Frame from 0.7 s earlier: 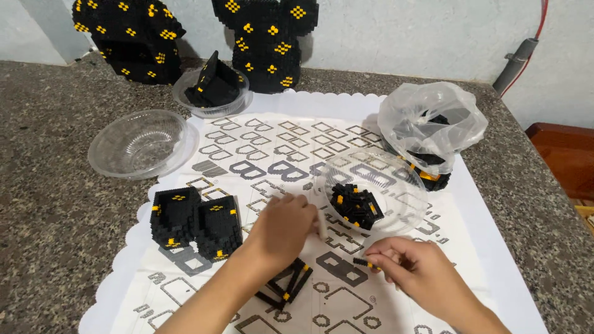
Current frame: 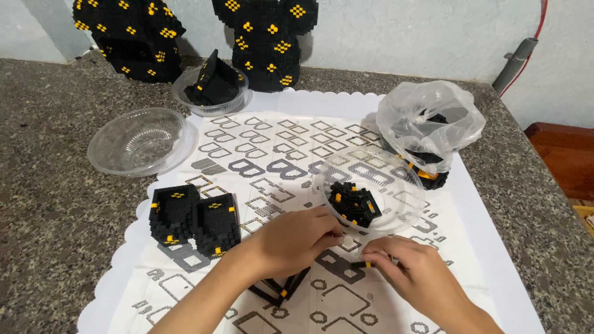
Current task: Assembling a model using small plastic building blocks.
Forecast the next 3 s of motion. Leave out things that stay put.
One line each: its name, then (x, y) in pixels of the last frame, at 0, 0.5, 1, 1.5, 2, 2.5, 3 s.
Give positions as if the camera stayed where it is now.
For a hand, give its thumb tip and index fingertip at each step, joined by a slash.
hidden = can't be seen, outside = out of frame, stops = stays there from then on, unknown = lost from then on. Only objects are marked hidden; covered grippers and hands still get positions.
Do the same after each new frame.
small translucent white plastic tool: (348, 242) (350, 244) (361, 240) (376, 252) (367, 259) (366, 256) (366, 251)
left hand: (339, 238)/(342, 238) (339, 240)/(338, 243) (350, 241)/(352, 245) (365, 253)/(363, 257) (363, 263)/(357, 268) (356, 259)/(359, 260) (355, 252)/(362, 252)
right hand: (369, 258)/(363, 256) (364, 256)/(365, 252) (376, 263)/(370, 256) (379, 259)/(375, 259) (379, 261)/(371, 253) stops

